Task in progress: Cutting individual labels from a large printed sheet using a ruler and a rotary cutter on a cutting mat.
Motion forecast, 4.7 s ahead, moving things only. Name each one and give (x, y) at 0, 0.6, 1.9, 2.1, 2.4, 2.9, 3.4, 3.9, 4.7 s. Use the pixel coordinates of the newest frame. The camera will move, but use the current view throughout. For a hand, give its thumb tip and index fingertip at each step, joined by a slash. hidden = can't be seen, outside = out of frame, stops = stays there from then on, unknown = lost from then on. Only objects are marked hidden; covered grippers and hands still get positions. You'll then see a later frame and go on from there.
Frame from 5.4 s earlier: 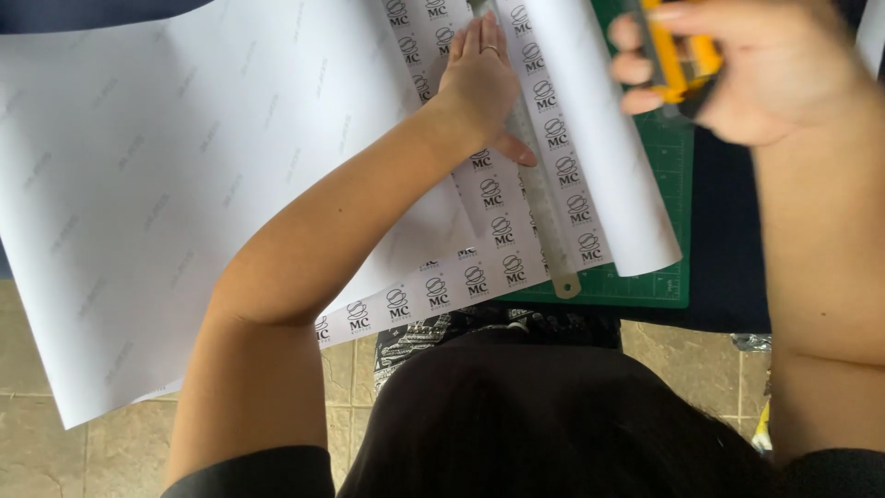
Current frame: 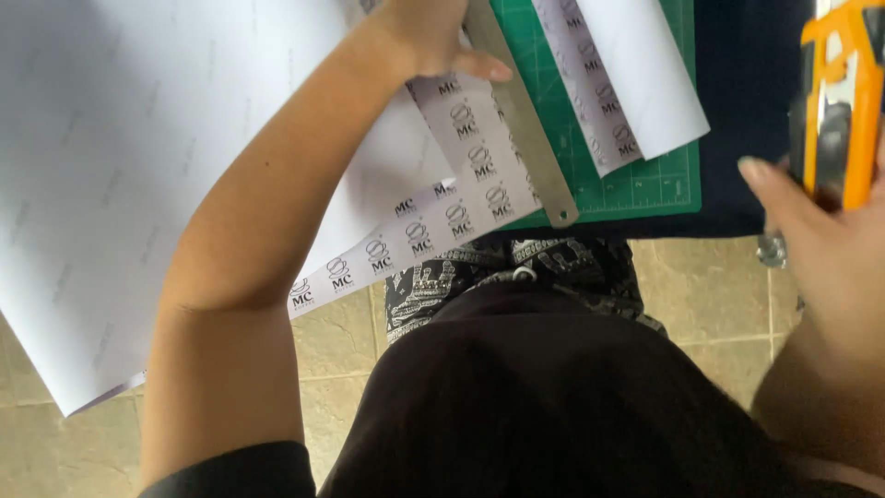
orange and black utility knife: (838, 97) (616, 52) (679, 4) outside (635, 30) (581, 58) (573, 72) (578, 58) outside
steel ruler: (514, 104) (401, 118) (312, 40) (310, 32) (306, 54) (287, 57) (267, 46) (257, 35) outside
small curled piece of label sheet: (629, 76) outside outside outside outside outside outside outside outside
large printed label sheet: (152, 152) (82, 125) (61, 146) stops
left hand: (506, 88)/(451, 47) (410, 141)/outside (429, 196)/(387, 151) (391, 169)/(372, 143) (381, 179)/(349, 153) (343, 188)/(337, 141) (330, 167)/(333, 134) (311, 183)/(307, 102) (457, 156)/(513, 72)
right hand: (739, 169)/(813, 121) (623, 112)/(624, 53) (636, 58)/(630, 34) (637, 48)/(637, 22) (619, 59)/(620, 36) (614, 66)/(618, 35) (616, 67)/(618, 34) (615, 36)/(634, 22) outside

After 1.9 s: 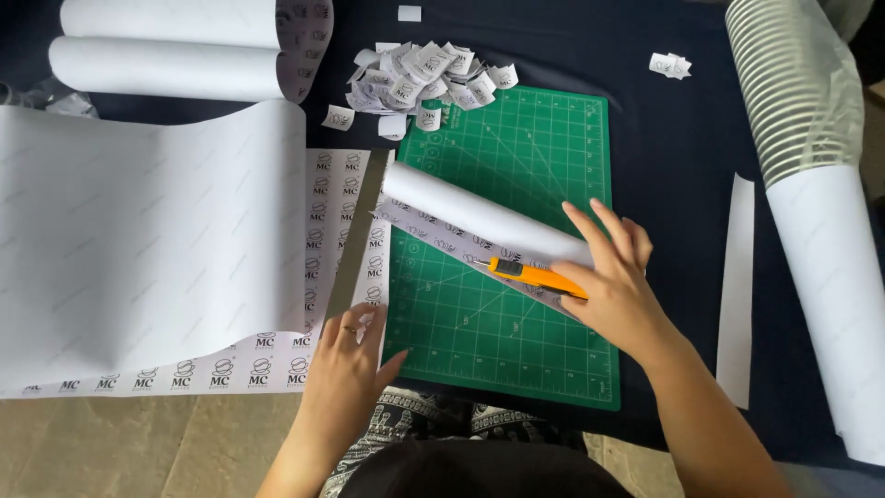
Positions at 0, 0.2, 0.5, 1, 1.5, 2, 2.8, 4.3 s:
orange and black utility knife: (539, 277) (539, 274) (528, 281) (504, 286) (500, 291) (505, 284) (633, 226) (624, 330)
steel ruler: (358, 238) (358, 233) (352, 241) (339, 239) (330, 232) (327, 225) (476, 197) (649, 334)
left hand: (405, 348)/(383, 307) (382, 320)/(375, 300) (372, 326)/(356, 302) (341, 326)/(350, 292) (338, 309)/(349, 287) (319, 317)/(339, 263) (430, 323)/(472, 281) (476, 219)/(498, 179)
right hand: (566, 288)/(560, 273) (566, 282)/(563, 268) (558, 285)/(556, 272) (555, 288)/(556, 271) (557, 289)/(555, 270) (556, 271)/(566, 266) (629, 235)/(642, 235) (653, 257)/(700, 226)

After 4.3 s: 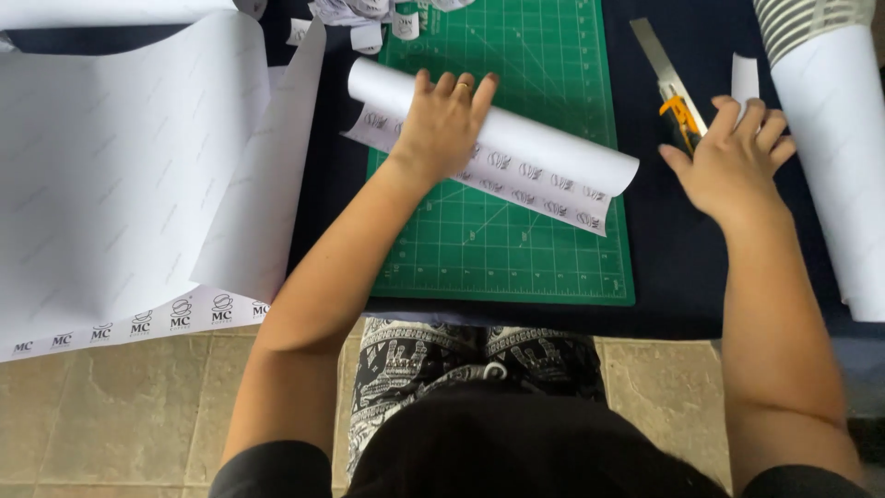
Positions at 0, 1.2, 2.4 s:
small curled piece of label sheet: (495, 145) (541, 99) (510, 229)
left hand: (473, 128)/(493, 78) (479, 55)/(457, 35) (450, 316)/(490, 268)
right hand: (665, 145)/(714, 105) (620, 75)/(611, 59) (575, 297)/(554, 285)

